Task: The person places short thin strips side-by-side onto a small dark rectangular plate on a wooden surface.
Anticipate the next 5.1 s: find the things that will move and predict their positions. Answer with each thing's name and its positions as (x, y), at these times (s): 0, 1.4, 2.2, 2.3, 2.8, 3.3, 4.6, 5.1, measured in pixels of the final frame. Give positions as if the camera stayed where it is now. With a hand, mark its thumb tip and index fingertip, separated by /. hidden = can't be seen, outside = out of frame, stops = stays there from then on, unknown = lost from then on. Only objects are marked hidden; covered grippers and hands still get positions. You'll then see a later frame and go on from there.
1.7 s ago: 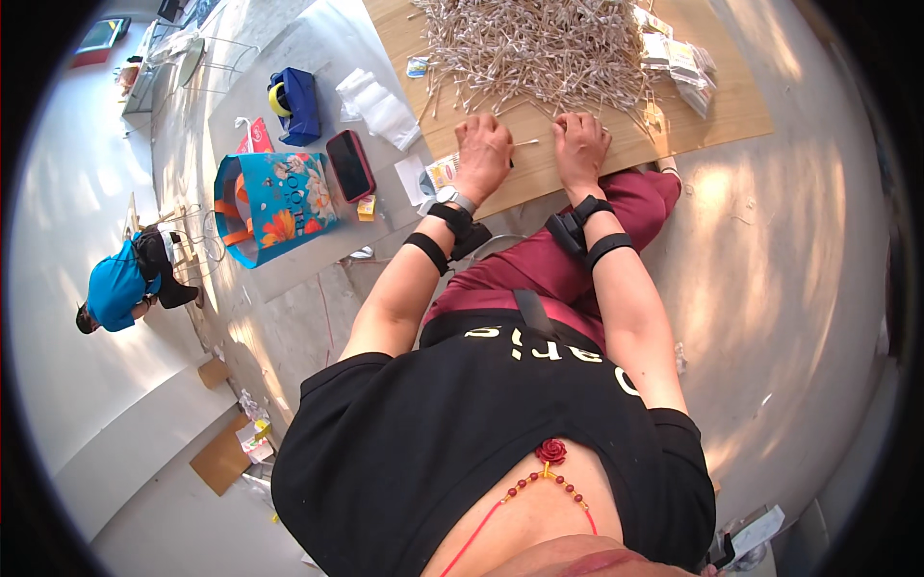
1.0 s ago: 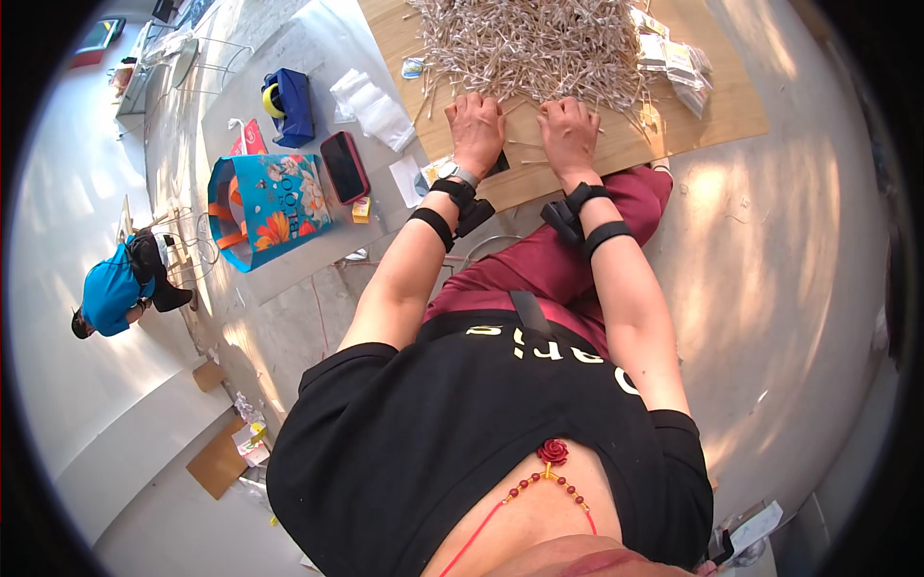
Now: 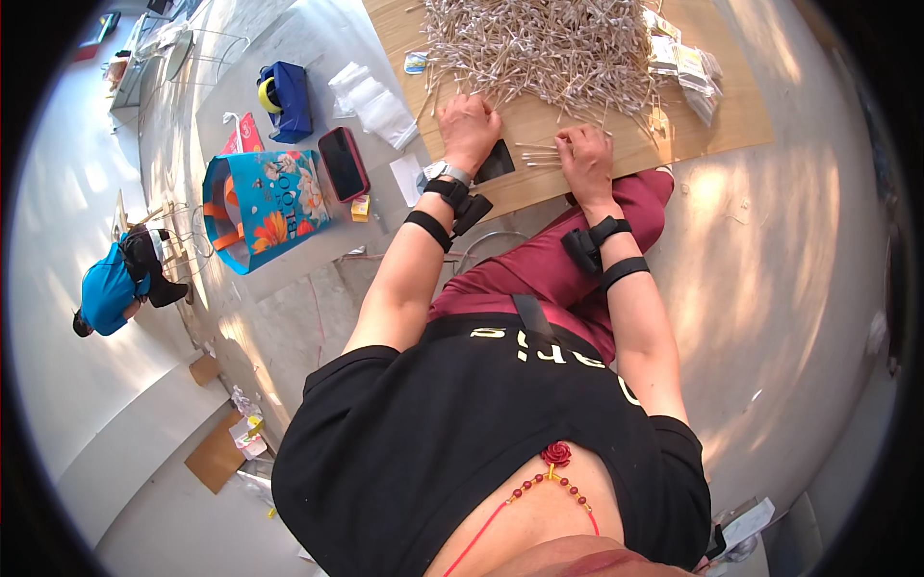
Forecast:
left hand: (494, 114)/(486, 114) (528, 145)/(528, 142) (545, 105)/(546, 100) (544, 105)/(545, 101) (525, 120)/(524, 118) (528, 124)/(527, 119) (511, 119)/(508, 122) (511, 123)/(508, 120)
right hand: (556, 141)/(560, 137) (562, 133)/(566, 128) (557, 128)/(558, 113) (556, 128)/(557, 113) (565, 125)/(572, 118) (566, 125)/(571, 120) (562, 112)/(568, 114) (568, 115)/(572, 113)

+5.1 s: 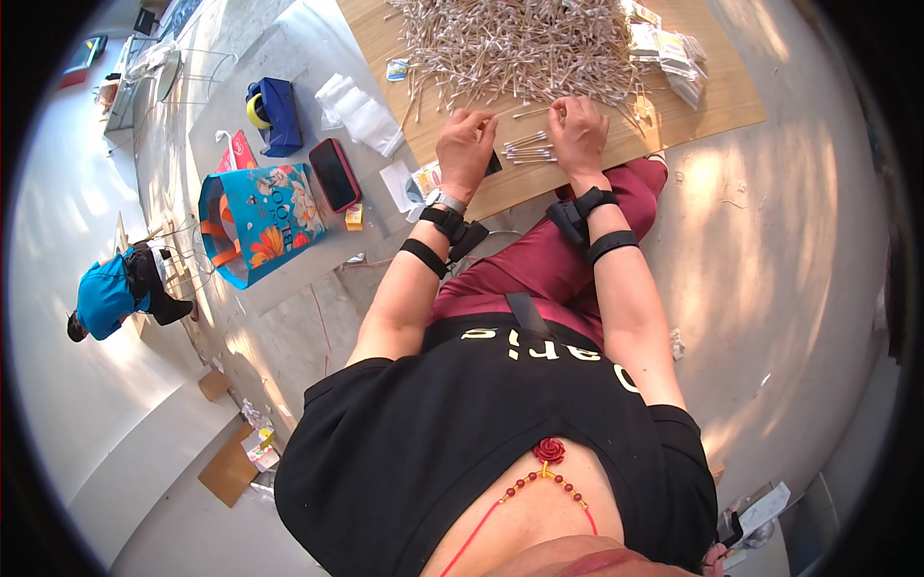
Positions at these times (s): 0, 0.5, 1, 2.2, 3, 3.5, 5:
left hand: (495, 123)/(492, 120) (520, 121)/(518, 113) (510, 136)/(503, 132) (488, 126)/(487, 122) (464, 107)/(463, 104) (485, 116)/(482, 112) (519, 127)/(519, 121)
right hand: (552, 111)/(556, 108) (564, 111)/(568, 107) (540, 115)/(538, 113) (539, 76)/(545, 73) (518, 108)/(520, 105) (522, 117)/(521, 107) (576, 131)/(579, 129)

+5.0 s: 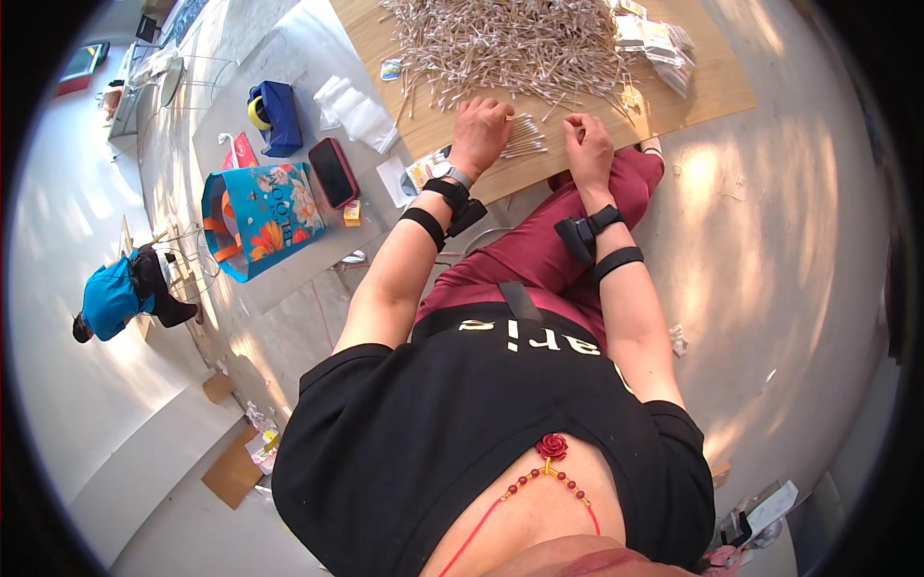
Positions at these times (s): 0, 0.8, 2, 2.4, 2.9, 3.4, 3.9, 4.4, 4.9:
left hand: (510, 121)/(510, 115) (505, 116)/(510, 112) (539, 111)/(530, 109) (507, 127)/(495, 109) (526, 152)/(504, 110) (550, 157)/(518, 109) (536, 160)/(497, 111) (521, 157)/(479, 117) (515, 159)/(483, 117)

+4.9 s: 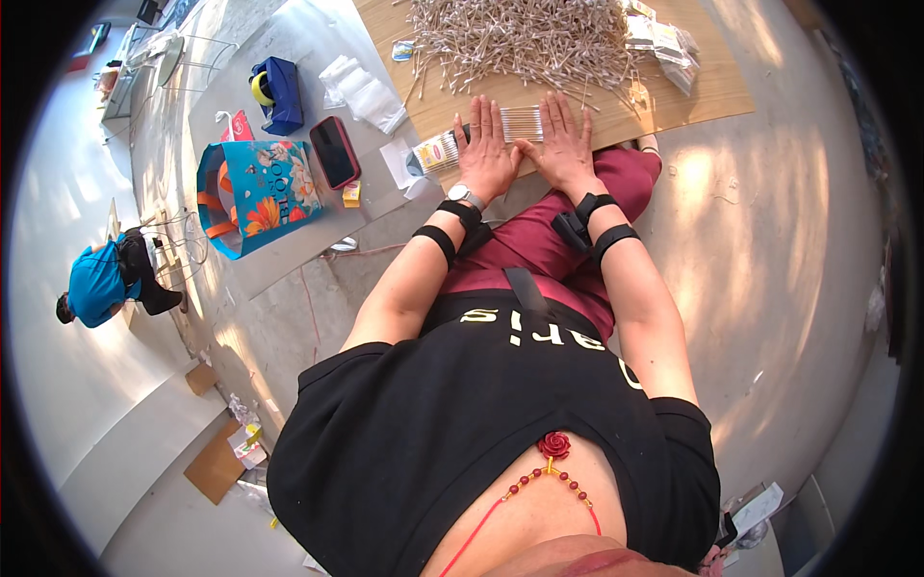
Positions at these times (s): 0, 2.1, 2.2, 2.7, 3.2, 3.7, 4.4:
right hand: (515, 144)/(544, 100) (549, 114)/(573, 89) (543, 118)/(564, 91) (519, 139)/(544, 100) (508, 142)/(528, 97) (505, 146)/(519, 102) (500, 150)/(523, 107)

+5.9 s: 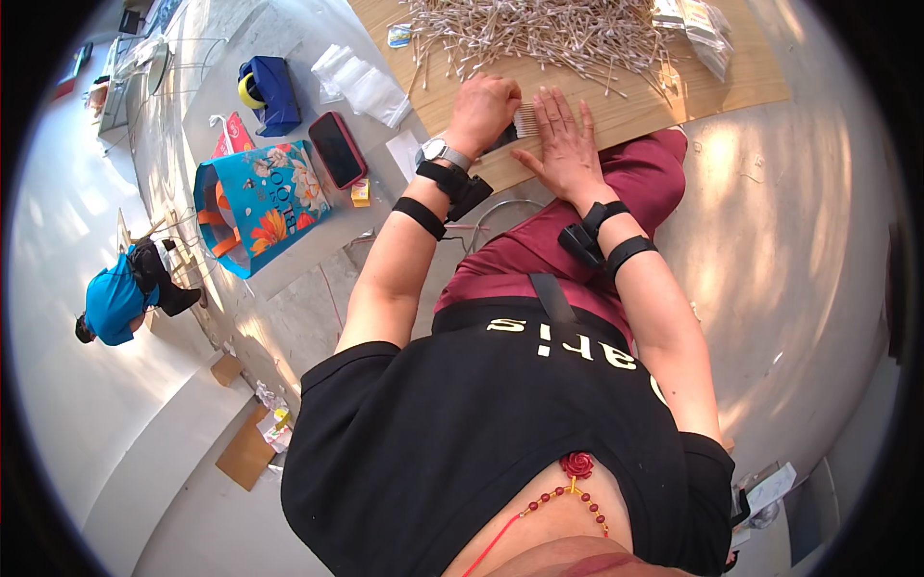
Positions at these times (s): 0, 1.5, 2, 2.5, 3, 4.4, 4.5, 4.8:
left hand: (517, 103)/(515, 97) (519, 106)/(516, 100) (520, 110)/(516, 104) (521, 112)/(518, 102) (521, 115)/(517, 102) (526, 134)/(522, 103) stops

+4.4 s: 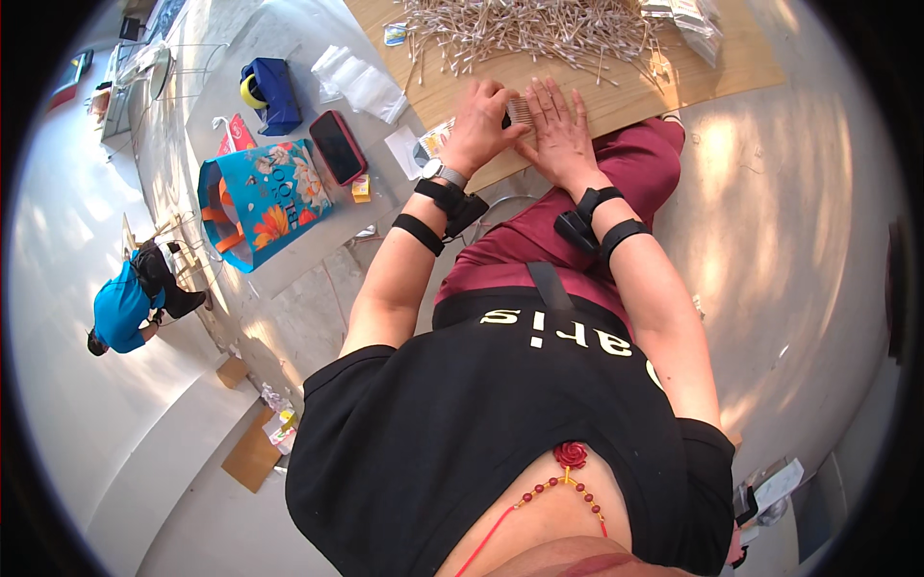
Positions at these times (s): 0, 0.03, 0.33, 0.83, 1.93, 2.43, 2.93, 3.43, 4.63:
row of cotton swabs: (521, 111) (521, 110) (522, 110) (529, 114) (484, 120) (475, 124) (466, 128) (468, 128) (459, 130)
left hand: (521, 125)/(516, 95) (522, 127)/(516, 96) (523, 127)/(516, 96) (531, 121)/(522, 87) (485, 143)/(437, 114) (476, 149)/(434, 122) stops
right hand: (512, 141)/(529, 89) (512, 140)/(528, 89) (515, 138)/(528, 87) (525, 130)/(528, 85) (483, 152)/(493, 93) (477, 153)/(482, 97) (477, 154)/(477, 100) (475, 159)/(482, 100) (469, 153)/(461, 108)

